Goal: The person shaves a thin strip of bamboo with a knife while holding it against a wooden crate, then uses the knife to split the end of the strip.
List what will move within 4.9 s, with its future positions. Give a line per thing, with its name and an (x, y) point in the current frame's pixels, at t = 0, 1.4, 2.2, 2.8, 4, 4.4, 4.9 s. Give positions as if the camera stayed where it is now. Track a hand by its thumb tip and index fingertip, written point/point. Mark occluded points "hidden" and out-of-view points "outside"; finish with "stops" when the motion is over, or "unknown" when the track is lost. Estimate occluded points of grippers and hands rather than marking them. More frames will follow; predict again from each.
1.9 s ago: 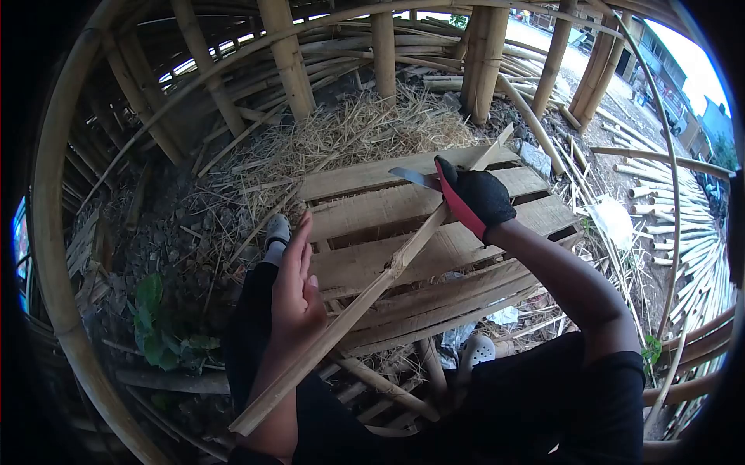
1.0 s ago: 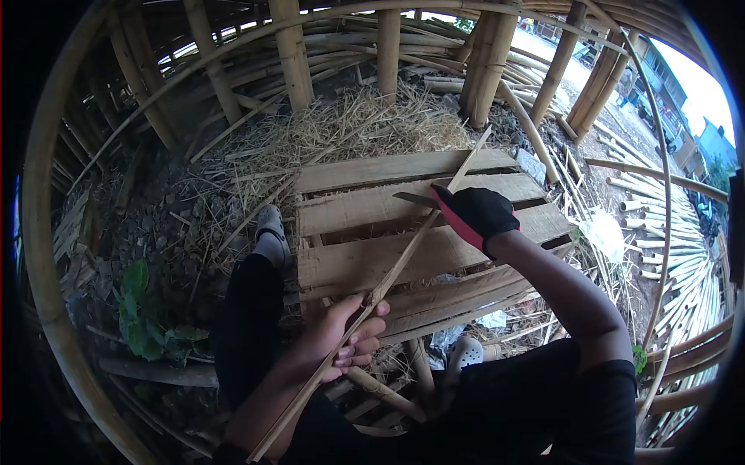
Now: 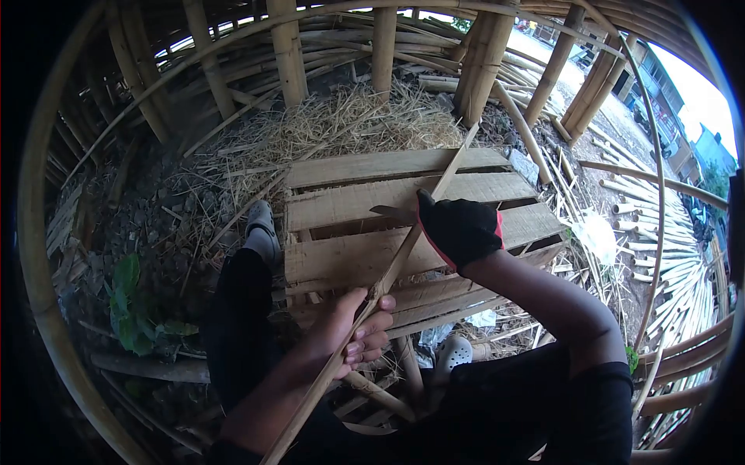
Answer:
thin bamboo strip: (390, 276) (387, 272) (386, 276) (384, 273) (385, 276) (387, 275) (406, 248)
knife with green handle: (407, 215) (404, 221) (406, 218) (403, 225) (385, 249) (397, 240) (406, 216)
left hand: (371, 280)/(383, 305) (367, 278)/(379, 305) (368, 286)/(378, 310) (368, 279)/(381, 303) (368, 289)/(381, 310) (372, 287)/(384, 308) (386, 319)/(408, 324)
right hand: (422, 202)/(439, 215) (425, 201)/(440, 224) (425, 197)/(443, 215) (421, 217)/(425, 212) (404, 227)/(417, 233) (419, 228)/(419, 218) (423, 197)/(440, 221)

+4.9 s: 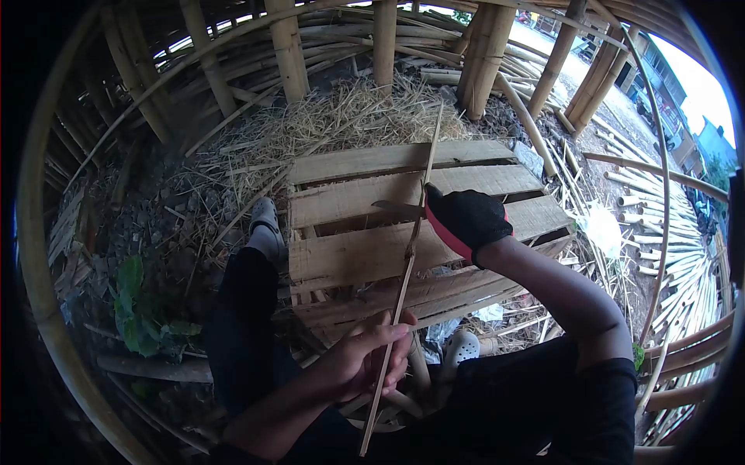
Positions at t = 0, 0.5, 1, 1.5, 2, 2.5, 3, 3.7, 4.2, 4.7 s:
thin bamboo strip: (413, 243) (408, 247) (401, 248) (393, 245) (400, 249) (399, 240) (401, 237) (408, 251) (380, 276) (388, 269)
knife with green handle: (412, 210) (413, 215) (405, 217) (404, 212) (398, 211) (391, 214) (414, 150) (405, 213) (361, 255) (424, 187)
left hand: (394, 316)/(416, 321) (396, 315)/(386, 274) (381, 312)/(382, 281) (366, 294)/(374, 299) (379, 302)/(380, 275) (376, 293)/(386, 289) (380, 294)/(388, 274) (351, 286)/(382, 294) (365, 272)/(394, 293) (364, 279)/(383, 302)
right hand: (430, 190)/(447, 215) (428, 202)/(440, 208) (421, 200)/(441, 223) (429, 207)/(423, 189) (405, 198)/(426, 224) (400, 197)/(415, 235) (409, 139)/(451, 159) (409, 205)/(426, 202) (378, 250)/(368, 238) (436, 164)/(453, 196)

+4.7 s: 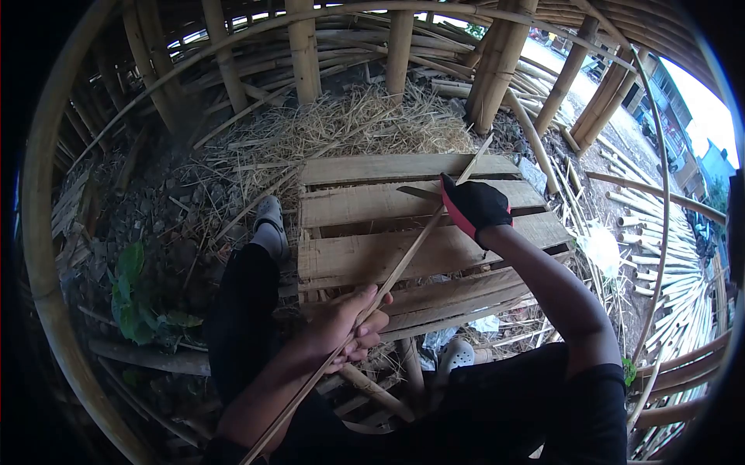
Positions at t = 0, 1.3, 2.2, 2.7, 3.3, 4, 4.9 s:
knife with green handle: (433, 196) (418, 217) (408, 234) (420, 222) (398, 248) (403, 227) (432, 211)
left hand: (372, 281)/(389, 304) (386, 283)/(406, 301) (396, 284)/(402, 307) (390, 284)/(397, 305) (390, 290)/(403, 307) (375, 296)/(411, 321) (379, 282)/(389, 308)
right hand: (446, 175)/(459, 207) (438, 192)/(453, 222) (425, 223)/(442, 236) (441, 201)/(454, 225) (423, 236)/(415, 215) (422, 219)/(409, 198) (448, 190)/(463, 221)

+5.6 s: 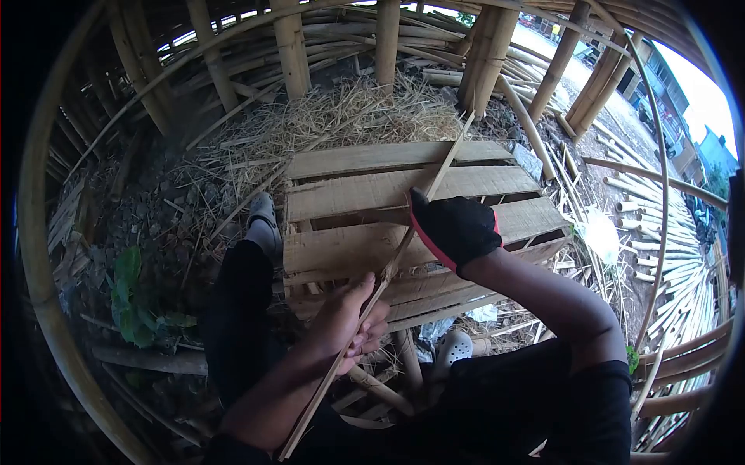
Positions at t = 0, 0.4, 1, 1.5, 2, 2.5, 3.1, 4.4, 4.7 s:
thin bamboo strip: (392, 265) (389, 266) (390, 266) (384, 267) (383, 269) (383, 268) (380, 264) (382, 265) (376, 269)
knife with green handle: (399, 216) (383, 238) (385, 238) (395, 218) (403, 211) (387, 218) (405, 195) (393, 218) (379, 236)
left hand: (369, 270)/(394, 284) (353, 263)/(394, 280) (352, 267)/(394, 286) (346, 270)/(387, 283) (359, 288)/(384, 286) (361, 285)/(386, 282) (356, 281)/(385, 276) (359, 285)/(385, 283) (355, 276)/(387, 285)
right hand: (417, 197)/(434, 219) (400, 216)/(416, 226) (406, 222)/(405, 211) (414, 210)/(408, 186) (426, 201)/(425, 183) (410, 209)/(410, 192) (422, 193)/(419, 177) (414, 215)/(409, 192) (400, 227)/(395, 205)

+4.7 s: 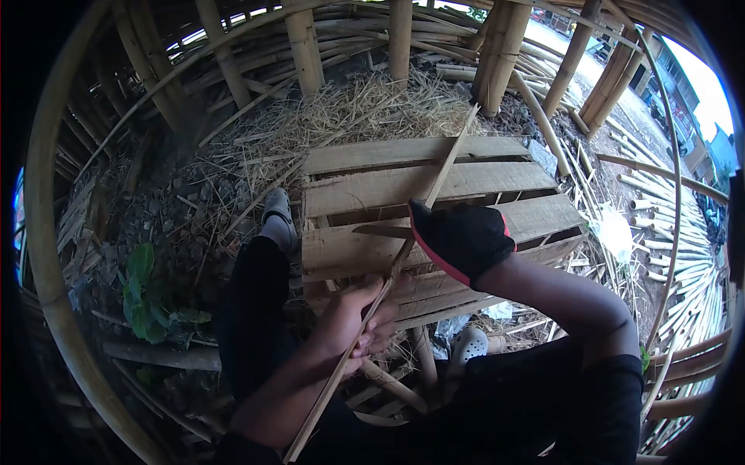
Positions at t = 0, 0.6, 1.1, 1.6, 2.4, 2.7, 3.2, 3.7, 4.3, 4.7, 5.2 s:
thin bamboo strip: (397, 265) (401, 262) (403, 270) (407, 260) (397, 259) (387, 254) (365, 240) (356, 241) (332, 240) (323, 239) (326, 235)
knife with green handle: (399, 232) (396, 212) (408, 229) (417, 216) (419, 213) (405, 218) (443, 133) (435, 150) (434, 204) (396, 249) (403, 253)
left hand: (376, 273)/(407, 281) (380, 275)/(406, 288) (385, 279)/(408, 289) (385, 279)/(409, 289) (374, 273)/(399, 286) (372, 266)/(399, 278) (345, 255)/(372, 267) (334, 259)/(360, 270) (312, 255)/(339, 261) (306, 253)/(334, 259) (308, 251)/(329, 257)
right hand: (422, 223)/(416, 201) (415, 211)/(416, 199) (428, 273)/(405, 247) (426, 251)/(415, 235) (423, 244)/(405, 239) (409, 227)/(413, 222) (439, 142)/(452, 147) (435, 156)/(444, 152) (438, 206)/(429, 192) (445, 253)/(401, 240) (449, 263)/(413, 249)

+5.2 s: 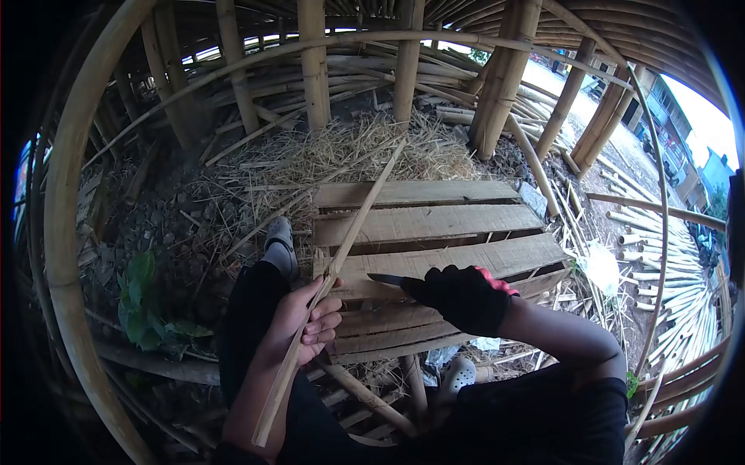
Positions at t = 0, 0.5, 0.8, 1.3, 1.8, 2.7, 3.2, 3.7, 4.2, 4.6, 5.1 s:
thin bamboo strip: (338, 263) (334, 261) (332, 263) (333, 261) (338, 262) (346, 270) (385, 286) (373, 305) (374, 301) (378, 299) (384, 298)
knife with green handle: (403, 282) (478, 259) (398, 245) (437, 208) (446, 218) (516, 190) (425, 248) (399, 288) (440, 200) (430, 213) (438, 208)
left hand: (320, 275)/(339, 282) (316, 275)/(336, 282) (316, 274)/(336, 282) (318, 274)/(340, 281) (320, 277)/(346, 284) (327, 283)/(353, 290) (354, 296)/(380, 313) (366, 284)/(400, 295) (370, 289)/(385, 315) (371, 285)/(380, 305) (379, 291)/(390, 307)
right hand: (443, 293)/(412, 279) (482, 282)/(475, 260) (428, 269)/(404, 244) (464, 220)/(447, 197) (473, 229)/(453, 209) (516, 198)/(517, 193) (431, 251)/(417, 224) (410, 285)/(400, 273) (449, 191)/(454, 224) (446, 196)/(454, 220) (446, 196)/(458, 215)

